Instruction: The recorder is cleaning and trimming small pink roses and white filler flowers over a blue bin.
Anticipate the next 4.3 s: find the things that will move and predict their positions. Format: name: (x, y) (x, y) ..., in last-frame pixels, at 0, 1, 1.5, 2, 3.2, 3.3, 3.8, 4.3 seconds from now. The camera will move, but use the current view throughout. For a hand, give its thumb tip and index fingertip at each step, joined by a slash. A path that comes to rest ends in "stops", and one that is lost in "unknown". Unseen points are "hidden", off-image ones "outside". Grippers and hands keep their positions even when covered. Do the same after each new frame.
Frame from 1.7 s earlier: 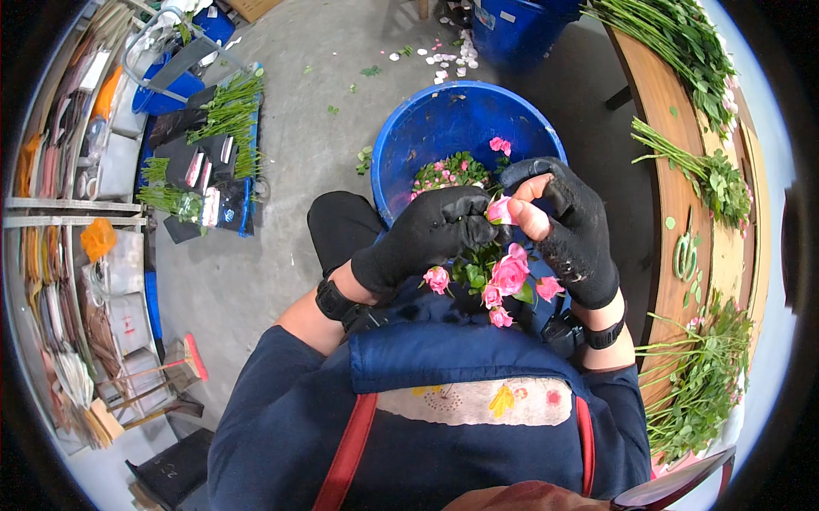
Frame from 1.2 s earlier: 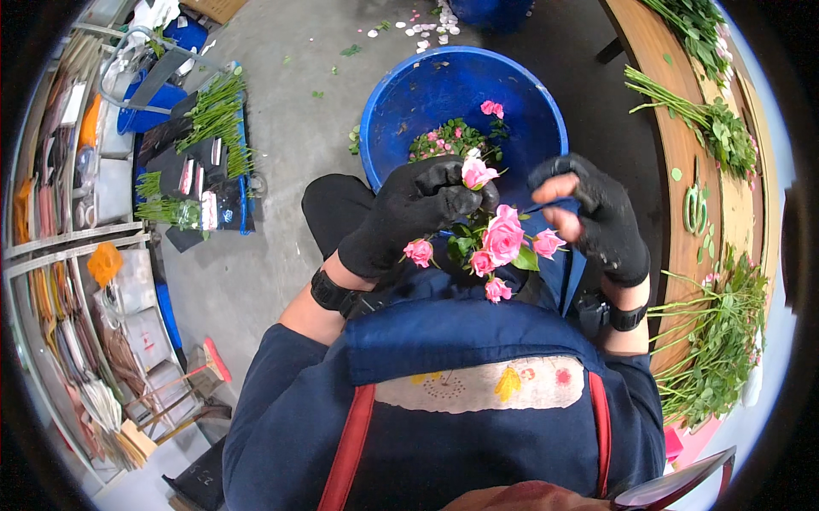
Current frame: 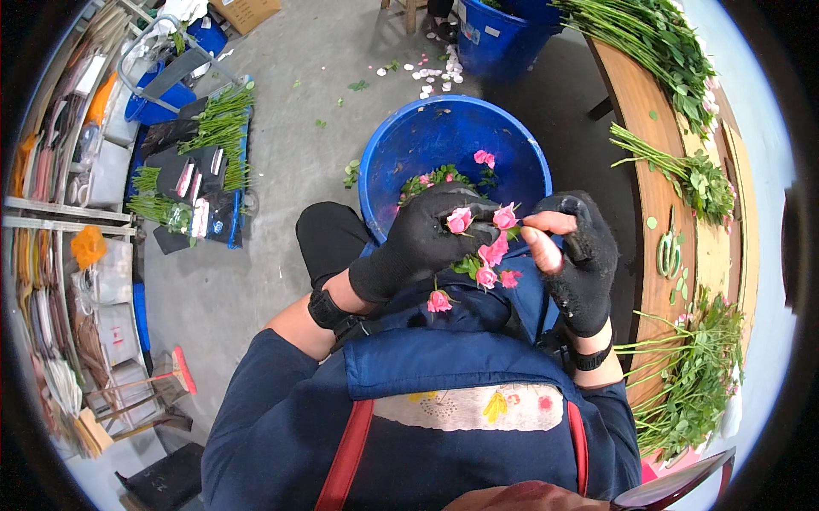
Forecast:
pink spray rose stem: (484, 250) (467, 251) (479, 250) (491, 248) (487, 242) (489, 241) (486, 228) (489, 232)
left hand: (488, 242)/(494, 214) (482, 223)/(494, 210) (477, 240)/(483, 220) (482, 252)/(491, 211) (476, 237)/(485, 215) (474, 237)/(483, 215) (472, 233)/(472, 210) (475, 228)/(470, 209)
right hand: (526, 232)/(536, 223) (516, 246)/(520, 235) (489, 260)/(494, 227) (500, 243)/(512, 214) (512, 226)/(513, 219) (513, 225)/(515, 221) (520, 223)/(534, 212) (499, 245)/(517, 218)

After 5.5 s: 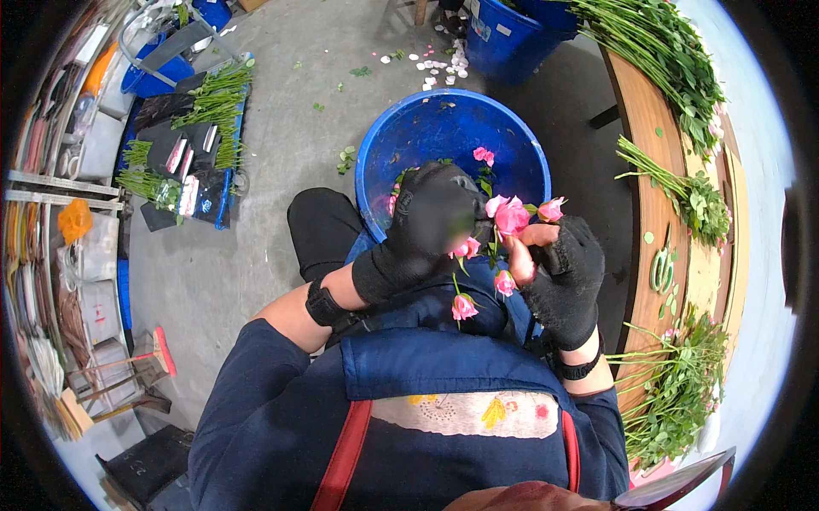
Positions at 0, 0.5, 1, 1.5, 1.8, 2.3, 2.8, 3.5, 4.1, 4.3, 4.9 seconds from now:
pink spray rose stem: (496, 240) (502, 237) (499, 239) (491, 242) (488, 243) (491, 245) (486, 217) (484, 223) (493, 225) (498, 227) (489, 253)
left hand: (479, 231)/(482, 205) (482, 230)/(478, 205) (482, 233)/(484, 205) (472, 234)/(482, 209) (470, 239)/(489, 204) (484, 235)/(496, 207) (478, 214)/(491, 193) (466, 220)/(481, 196) (493, 217)/(501, 202) (493, 217)/(503, 188) (509, 231)/(523, 201)
right hand: (510, 245)/(524, 240) (564, 236)/(567, 220) (514, 232)/(525, 225) (546, 212)/(540, 192) (528, 230)/(520, 209) (523, 212)/(521, 209) (542, 213)/(551, 205) (548, 215)/(552, 205) (529, 209)/(535, 202) (533, 204)/(539, 200) (519, 223)/(524, 210)

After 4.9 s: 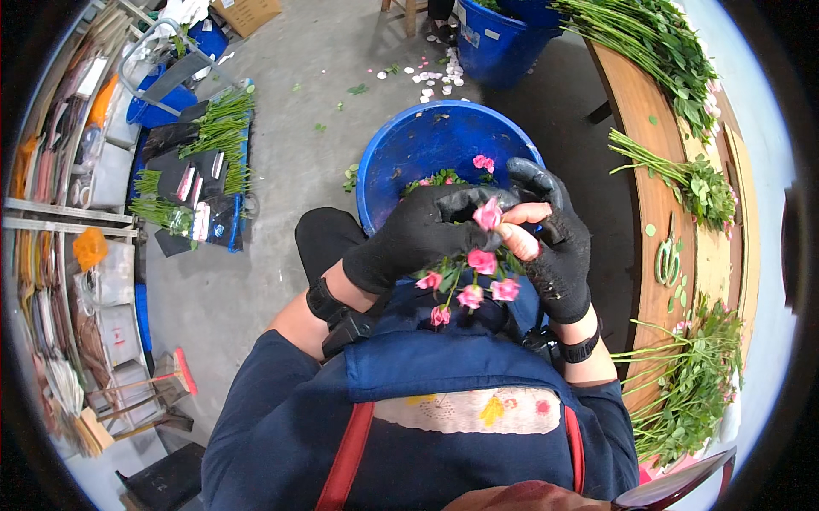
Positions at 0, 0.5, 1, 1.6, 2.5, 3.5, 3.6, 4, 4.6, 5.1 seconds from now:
pink spray rose stem: (473, 262) (472, 266) (473, 263) (473, 265) (471, 251) (473, 246) (473, 251) (473, 261) (474, 250) (483, 247)
left hand: (491, 239)/(505, 208) (487, 242)/(493, 222) (487, 231)/(493, 218) (483, 237)/(492, 220) (468, 212)/(475, 194) (461, 211)/(477, 196) (459, 214)/(475, 201) (475, 215)/(488, 195) (471, 208)/(478, 193) (484, 226)/(488, 188)
right hand: (500, 230)/(504, 217) (508, 232)/(514, 212) (507, 239)/(510, 230) (505, 231)/(509, 220) (515, 223)/(523, 218) (496, 232)/(501, 219) (495, 228)/(500, 218) (496, 227)/(501, 213) (516, 261)/(508, 234) (501, 243)/(503, 223)

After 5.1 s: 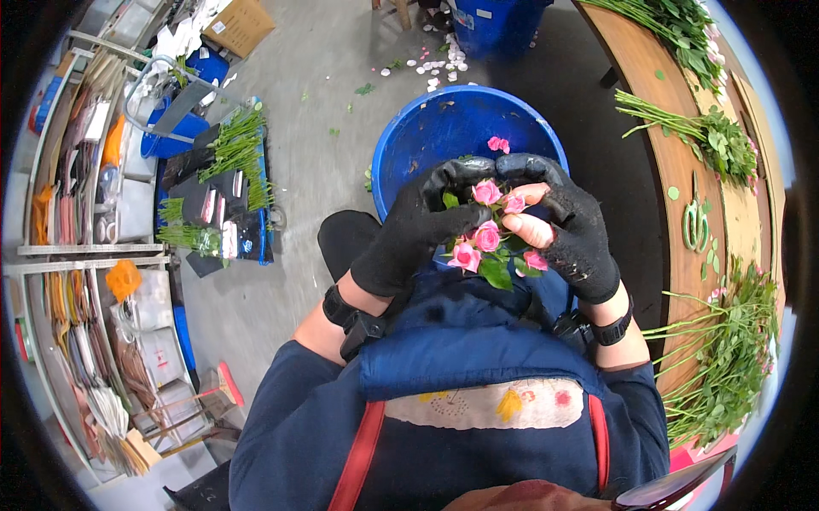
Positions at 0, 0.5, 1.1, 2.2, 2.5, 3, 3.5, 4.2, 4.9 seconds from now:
pink spray rose stem: (490, 233) (492, 231) (494, 216) (496, 221) (493, 210) (490, 209) (492, 212) stops
left hand: (487, 211)/(488, 170) (492, 223)/(500, 195) (487, 225)/(488, 188) (493, 214)/(498, 195) (486, 203)/(485, 188) (485, 208)/(481, 185) (486, 218)/(482, 188) (487, 206)/(489, 194) (485, 208)/(481, 192)
right hand: (508, 227)/(507, 206) (512, 216)/(507, 179) (527, 204)/(526, 188) (544, 197)/(550, 186) (559, 190)/(564, 173) (531, 198)/(533, 182) (518, 198)/(523, 185) (513, 207)/(523, 197) (502, 203)/(510, 187)

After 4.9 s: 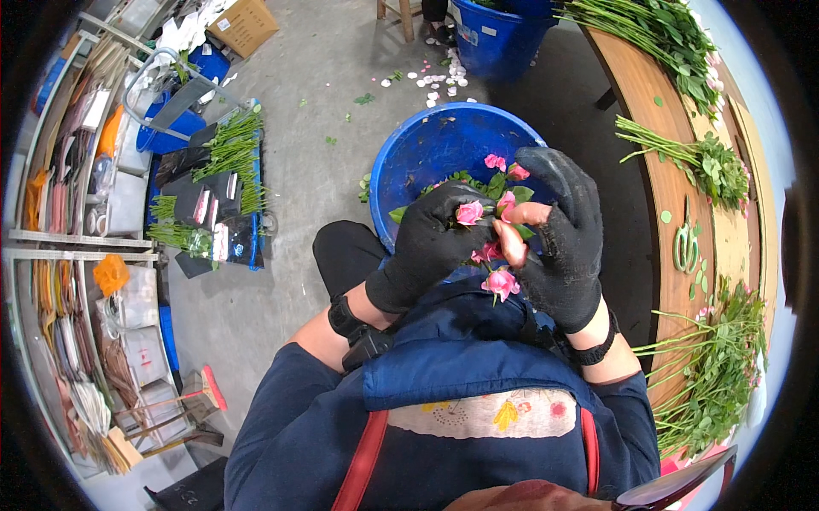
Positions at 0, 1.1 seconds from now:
left hand: (491, 228)/(488, 212) (478, 251)/(497, 223)

